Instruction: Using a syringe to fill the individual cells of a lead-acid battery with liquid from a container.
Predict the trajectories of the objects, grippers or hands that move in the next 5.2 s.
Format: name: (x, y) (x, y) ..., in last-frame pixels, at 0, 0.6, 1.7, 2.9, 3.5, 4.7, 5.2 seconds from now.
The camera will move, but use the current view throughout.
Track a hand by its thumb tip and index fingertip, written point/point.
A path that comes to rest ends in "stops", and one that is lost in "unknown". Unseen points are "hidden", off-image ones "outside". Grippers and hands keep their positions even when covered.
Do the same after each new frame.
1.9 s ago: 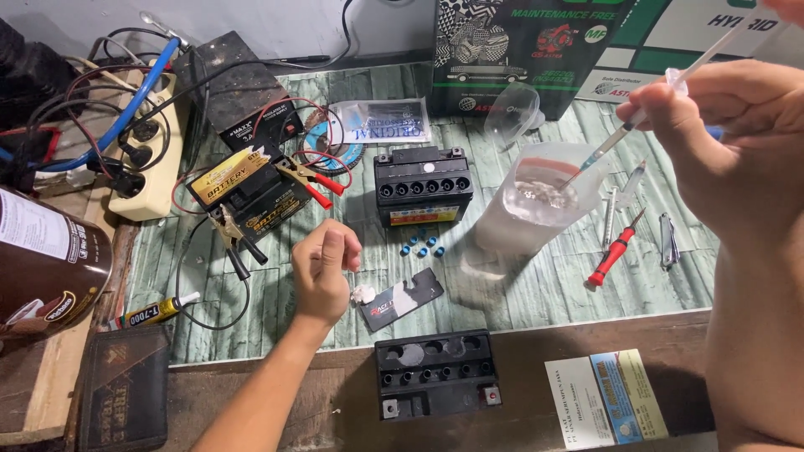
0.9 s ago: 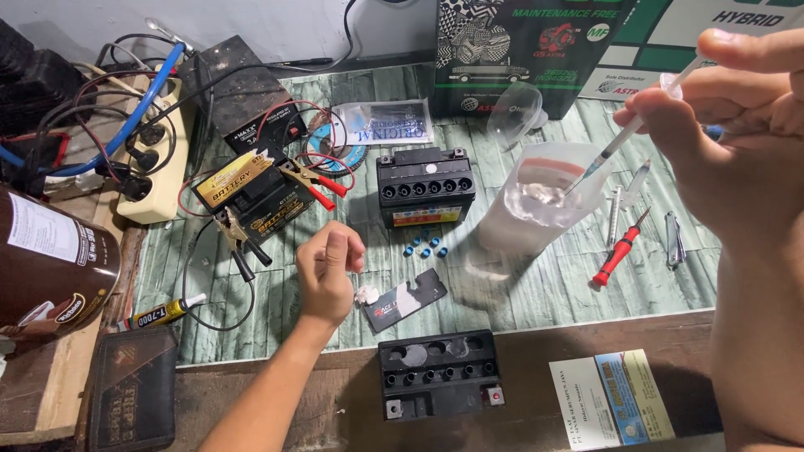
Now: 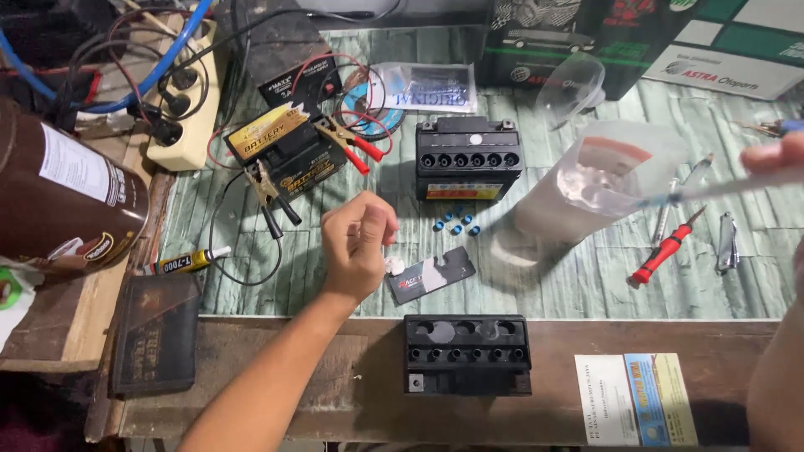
clear plastic syringe with needle: (588, 239) (490, 331) (478, 366) (502, 347) (506, 344) (771, 93) (773, 99)
left hand: (379, 207)/(397, 234) (460, 344)/(464, 328) (464, 375)/(464, 357) (454, 379)/(470, 349) (387, 226)/(443, 250) (404, 206)/(431, 236) (405, 208)/(432, 237)

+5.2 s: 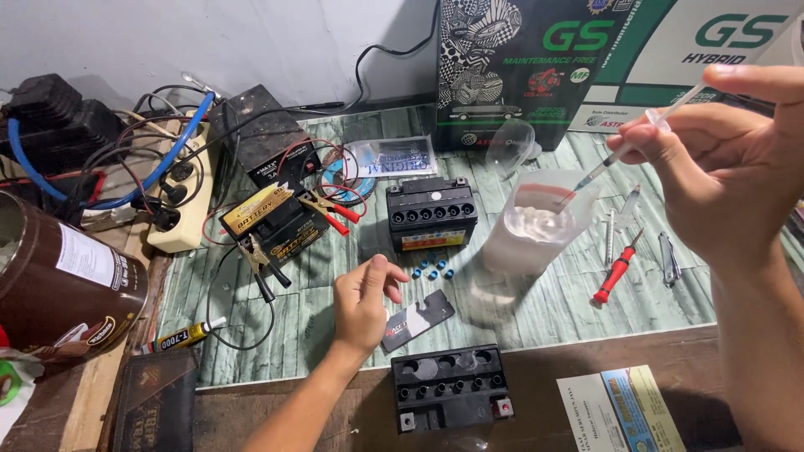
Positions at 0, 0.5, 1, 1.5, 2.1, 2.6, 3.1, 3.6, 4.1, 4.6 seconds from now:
clear plastic syringe with needle: (631, 144) (621, 150) (644, 180) (471, 351) (485, 360) (483, 363) (453, 369) (453, 383) (452, 380) (459, 376)
left hand: (381, 259)/(409, 283) (380, 259)/(408, 283) (371, 268)/(400, 292) (419, 336)/(425, 335) (435, 369)/(435, 358) (440, 372)/(438, 362) (446, 391)/(443, 370) (452, 402)/(442, 384) (448, 405)/(444, 384) (446, 405)/(442, 386)
right hand: (637, 114)/(711, 82) (633, 120)/(683, 120) (678, 167)/(691, 161) (483, 362)/(515, 327) (497, 366)/(532, 337) (496, 376)/(523, 342) (457, 380)/(476, 353) (460, 402)/(467, 384) (469, 391)/(519, 389) (504, 368)/(527, 373)

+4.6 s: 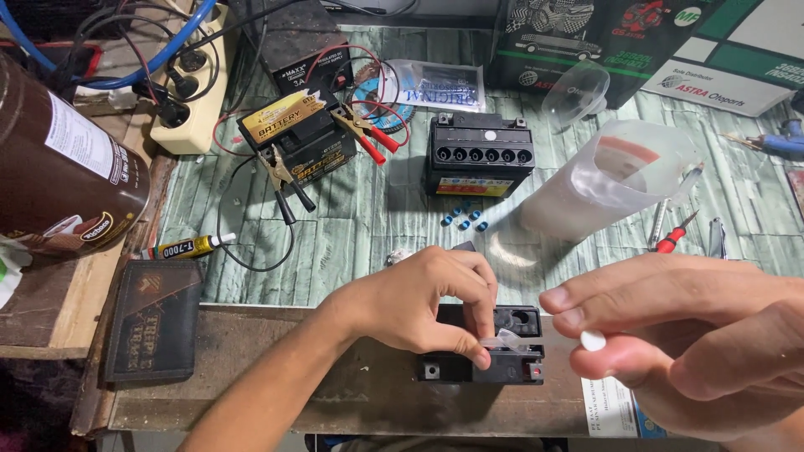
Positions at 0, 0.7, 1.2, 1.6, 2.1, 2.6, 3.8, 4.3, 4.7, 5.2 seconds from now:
clear plastic syringe with needle: (515, 340) (509, 341) (508, 342) (509, 337) (511, 333) (509, 331) (504, 323) (687, 224) (761, 109) (758, 106)
left hand: (488, 366)/(484, 346) (482, 370)/(487, 339) (480, 359)/(489, 341) (479, 364)/(481, 339) (480, 363)/(485, 337) (481, 364)/(485, 338) (481, 364)/(482, 333) (425, 246)/(472, 262) (433, 229)/(459, 251) (445, 228)/(462, 251)
right hand: (586, 342)/(613, 352) (499, 358)/(478, 306) (492, 360)/(475, 312) (494, 367)/(472, 305) (501, 355)/(472, 301) (496, 351)/(480, 303) (498, 338)/(489, 282) (706, 219)/(699, 175) outside (802, 72)/outside

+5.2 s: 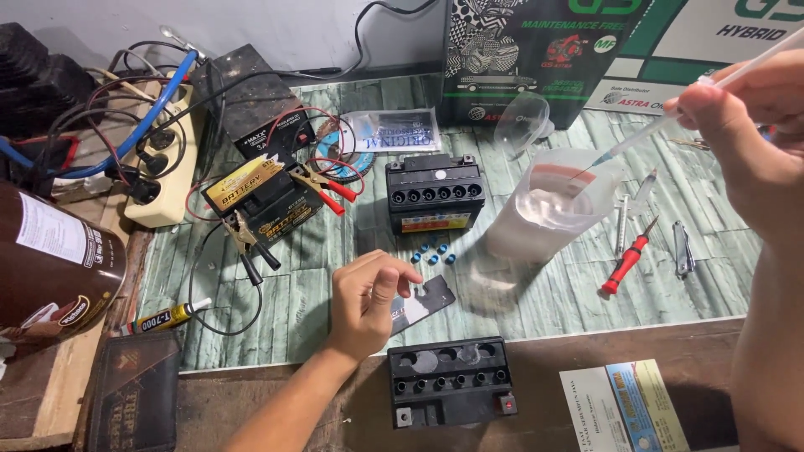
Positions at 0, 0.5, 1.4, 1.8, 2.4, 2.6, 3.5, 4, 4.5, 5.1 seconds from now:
clear plastic syringe with needle: (663, 121) (663, 121) (658, 121) (615, 272) (439, 374) (429, 381) (428, 386) (422, 376) (436, 383) (438, 385)
left hand: (391, 270)/(420, 288) (392, 269)/(419, 288) (380, 268)/(411, 288) (375, 266)/(408, 285) (358, 275)/(397, 290) (338, 300)/(375, 311) (427, 387)/(425, 384) (427, 388)/(421, 387) stops
right hand: (690, 88)/(706, 86) (683, 95)/(756, 28) (681, 93)/(722, 55) (617, 279)/(588, 279) (439, 383)/(460, 347) (428, 393)/(442, 361) (416, 407)/(416, 390) (414, 396)/(424, 383) (436, 385)/(441, 365) (423, 409)/(393, 378)

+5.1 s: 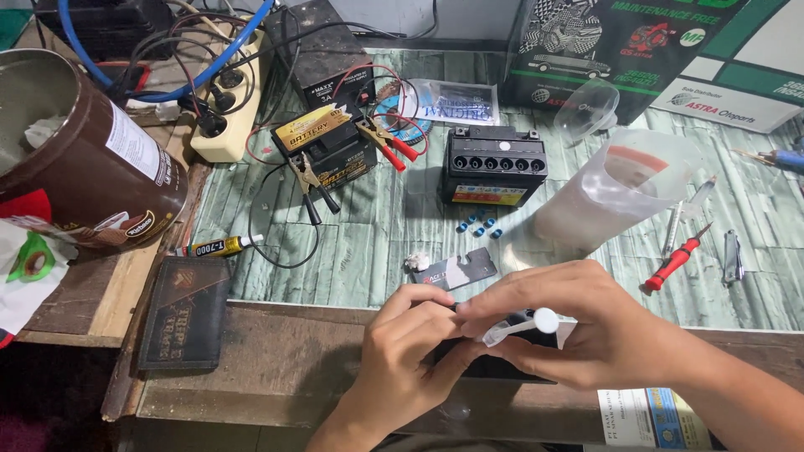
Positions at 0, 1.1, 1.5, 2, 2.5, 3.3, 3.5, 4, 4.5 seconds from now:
clear plastic syringe with needle: (499, 334) (496, 322) (525, 291) (785, 97) (791, 94) (776, 100) (765, 104) (773, 99) (774, 101)
left hand: (483, 339)/(468, 338) (480, 337)/(472, 329) (462, 350)/(446, 311) (447, 210)/(453, 209) (439, 215)/(444, 224) stops
right hand: (487, 350)/(463, 316) (489, 346)/(472, 307) (512, 318)/(510, 275) (777, 93)/(759, 101) outside (777, 81)/outside (775, 75)/outside (794, 69)/outside (793, 71)/outside

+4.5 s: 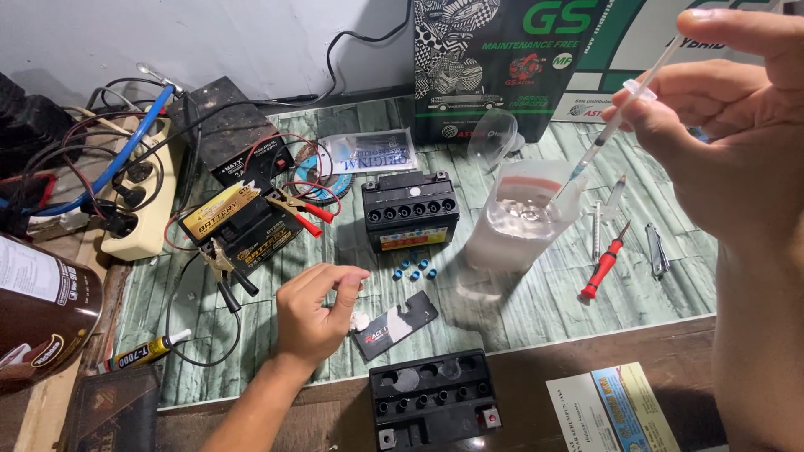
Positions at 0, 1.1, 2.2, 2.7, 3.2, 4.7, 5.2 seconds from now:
clear plastic syringe with needle: (616, 122) (608, 127) (602, 128) (600, 127) (593, 245) (394, 394) (393, 392)
left hand: (357, 276)/(367, 281) (352, 273)/(364, 277) (353, 275)/(365, 279) (353, 273)/(365, 277) (350, 288)/(364, 292) (382, 428)/(388, 404) (384, 424)/(387, 406)
right hand: (624, 93)/(684, 30) (618, 98)/(659, 68) (607, 96)/(644, 83) (607, 104)/(652, 81) (623, 248)/(602, 230) (403, 399)/(394, 387) (397, 389)/(388, 382)

